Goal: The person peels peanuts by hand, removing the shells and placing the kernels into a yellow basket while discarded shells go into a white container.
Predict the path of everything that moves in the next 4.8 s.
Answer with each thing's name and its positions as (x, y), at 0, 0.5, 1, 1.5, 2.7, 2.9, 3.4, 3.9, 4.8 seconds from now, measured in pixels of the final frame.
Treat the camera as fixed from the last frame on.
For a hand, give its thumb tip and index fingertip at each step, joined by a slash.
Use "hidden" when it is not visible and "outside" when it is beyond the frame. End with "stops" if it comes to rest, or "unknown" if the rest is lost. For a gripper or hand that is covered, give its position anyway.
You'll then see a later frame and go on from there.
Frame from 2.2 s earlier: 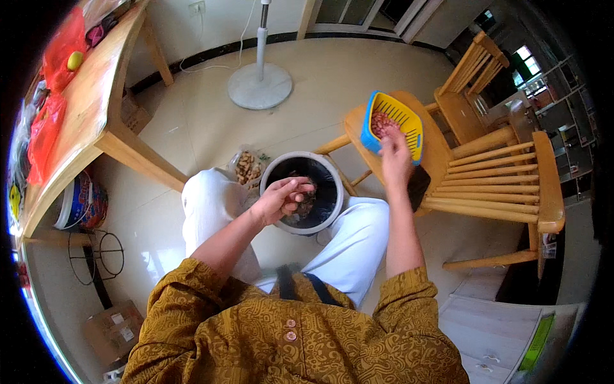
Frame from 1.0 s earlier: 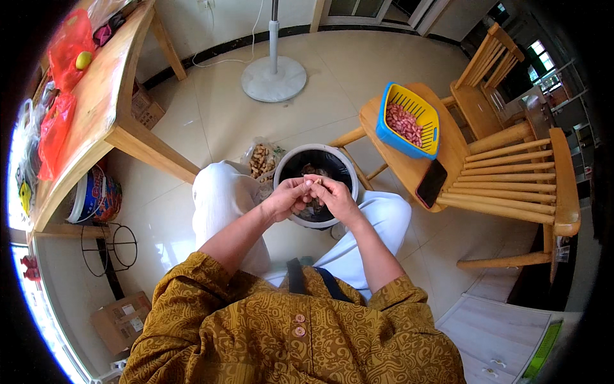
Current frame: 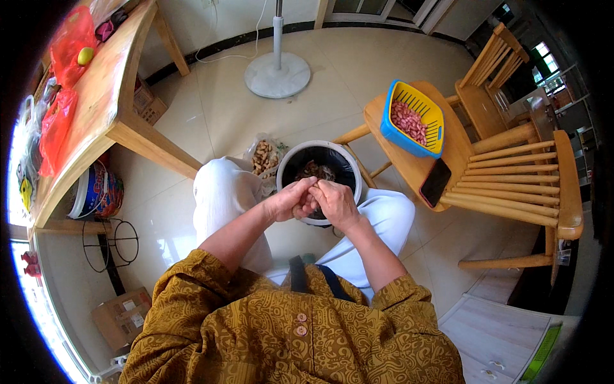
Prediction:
left hand: (314, 175)/(313, 200) (316, 180)/(315, 201) (315, 175)/(320, 195) (317, 180)/(320, 194) (315, 187)/(306, 182) (317, 190)/(312, 190) (314, 192)/(306, 188) (302, 199)/(299, 195) (306, 176)/(305, 174)
right hand: (314, 189)/(320, 192) (319, 184)/(317, 194) (320, 178)/(321, 184) (320, 177)/(322, 183) (319, 176)/(311, 178) (319, 178)/(312, 179) (318, 179)/(313, 182) (316, 185)/(312, 181) (334, 177)/(327, 172)

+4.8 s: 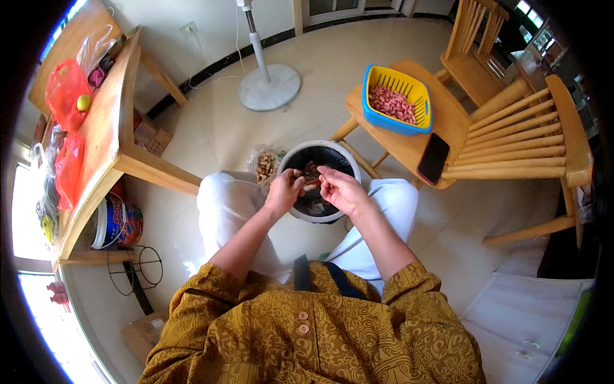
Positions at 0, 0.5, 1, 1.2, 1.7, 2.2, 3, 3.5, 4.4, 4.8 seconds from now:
peanut pod: hidden hidden (300, 185) (301, 183) (311, 178) (312, 184) (308, 194) (307, 195) (304, 199) (309, 184)
left hand: (301, 177)/(301, 175) (290, 186)/(295, 184) (294, 172)/(295, 163) (293, 169)/(297, 162) (300, 180)/(307, 178) (305, 190)/(315, 190) (316, 198)/(318, 183) (313, 201)/(316, 183) (297, 188)/(312, 186) (299, 185)/(306, 181)
right hand: (327, 173)/(321, 169) (386, 103)/(379, 103) (326, 161)/(325, 153) (303, 186)/(305, 178) (314, 183)/(311, 173) (312, 186)/(305, 181) (308, 197)/(302, 195) (306, 200)/(301, 196) (308, 198)/(301, 201) (312, 187)/(310, 187)

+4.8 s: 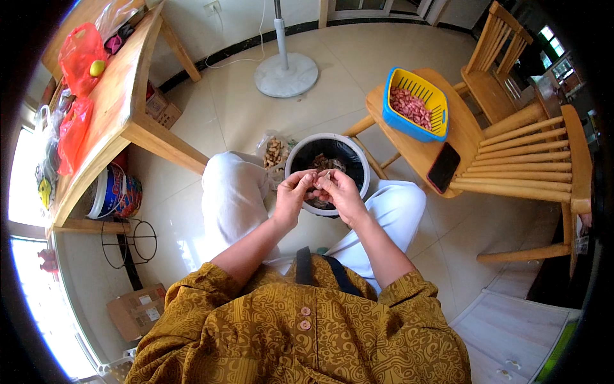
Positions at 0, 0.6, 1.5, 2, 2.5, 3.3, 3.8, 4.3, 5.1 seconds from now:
left hand: (310, 175)/(316, 172) (308, 171)/(313, 169) (317, 182)/(314, 177) (326, 184)/(323, 176) (320, 166)/(315, 158) (263, 163)/(269, 161) (278, 158)/(278, 161) (283, 180)/(282, 177) (275, 177)/(273, 175)
right hand: (322, 179)/(319, 178) (327, 166)/(328, 164) (323, 177)/(317, 178) (330, 182)/(324, 180) (377, 156)/(367, 158) (407, 108)/(398, 105) (365, 121)/(357, 120) (352, 126)/(344, 125) (336, 135)/(331, 139)

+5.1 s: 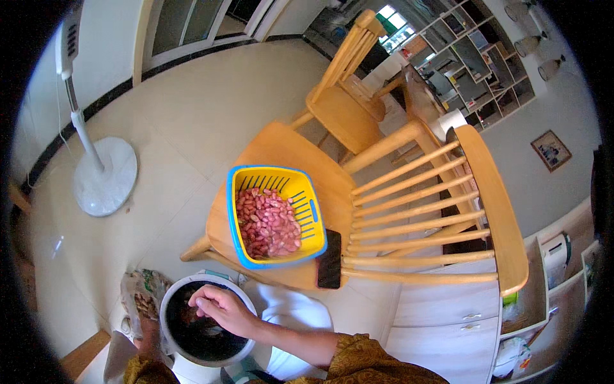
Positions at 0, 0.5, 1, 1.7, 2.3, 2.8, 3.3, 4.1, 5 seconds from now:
handful of unshelled peanuts: (145, 307) (145, 308) (203, 366) (208, 348) hidden hidden hidden hidden hidden
left hand: (150, 309)/(146, 306) (135, 305)/(133, 302) (193, 349)/(202, 351) (197, 329)/(212, 336) (201, 323)/(213, 326) (210, 325)/(224, 335) (221, 337)/(213, 333) (213, 331)/(225, 333) (215, 341)/(207, 340)
right hand: (198, 300)/(194, 304) (180, 301)/(181, 299) (204, 342)/(197, 339) (212, 327)/(199, 317) (215, 332)/(211, 331) (216, 343)/(217, 336) (217, 344)/(219, 336) (219, 330)/(224, 340) (212, 324)/(213, 333)

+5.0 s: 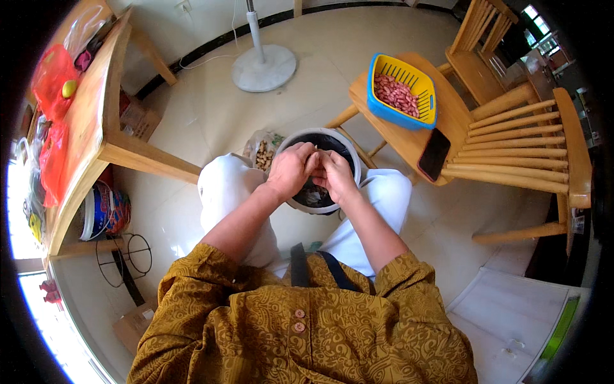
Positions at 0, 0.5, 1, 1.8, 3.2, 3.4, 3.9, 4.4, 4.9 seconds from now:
handful of unshelled peanuts: hidden hidden hidden hidden hidden (288, 161) (296, 167) (298, 173) (304, 180)
peanut pod: (317, 153) (313, 149) (318, 151) (312, 153) (307, 164) hidden hidden hidden hidden
left hand: (316, 154)/(310, 156) (315, 158)/(308, 154) (316, 160)/(309, 153) (313, 165)/(305, 158) (304, 145)/(302, 148) (291, 141)/(300, 142) (305, 146)/(310, 153) (308, 149)/(315, 158) (317, 159)/(322, 176)
right hand: (321, 149)/(317, 159) (316, 156)/(314, 156) (317, 155)/(313, 154) (317, 153)/(311, 157) (336, 148)/(330, 151) (330, 144)/(322, 147) (321, 146)/(317, 149) (319, 150)/(307, 150) (321, 153)/(325, 167)

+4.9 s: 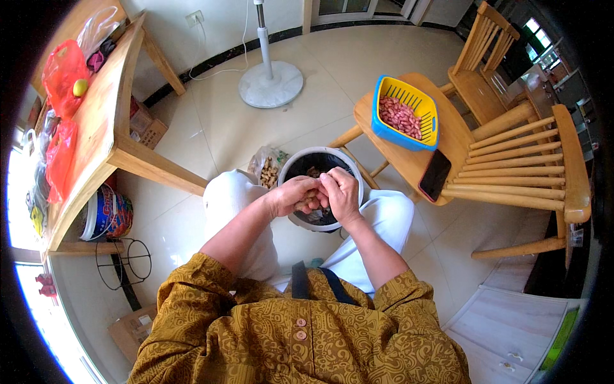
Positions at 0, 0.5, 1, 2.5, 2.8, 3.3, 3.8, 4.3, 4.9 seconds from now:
left hand: (322, 179)/(325, 195) (315, 173)/(322, 181) (319, 173)/(318, 185) (317, 175)/(320, 195) (324, 176)/(330, 177) (325, 185)/(320, 183) (319, 169)/(312, 193) (317, 166)/(319, 188) (316, 168)/(320, 187)
right hand: (326, 173)/(330, 186) (319, 175)/(312, 173) (321, 178)/(319, 184) (324, 176)/(322, 182) (330, 176)/(318, 173) (329, 182)/(320, 178) (332, 174)/(319, 171) (325, 172)/(320, 171) (328, 171)/(325, 161)

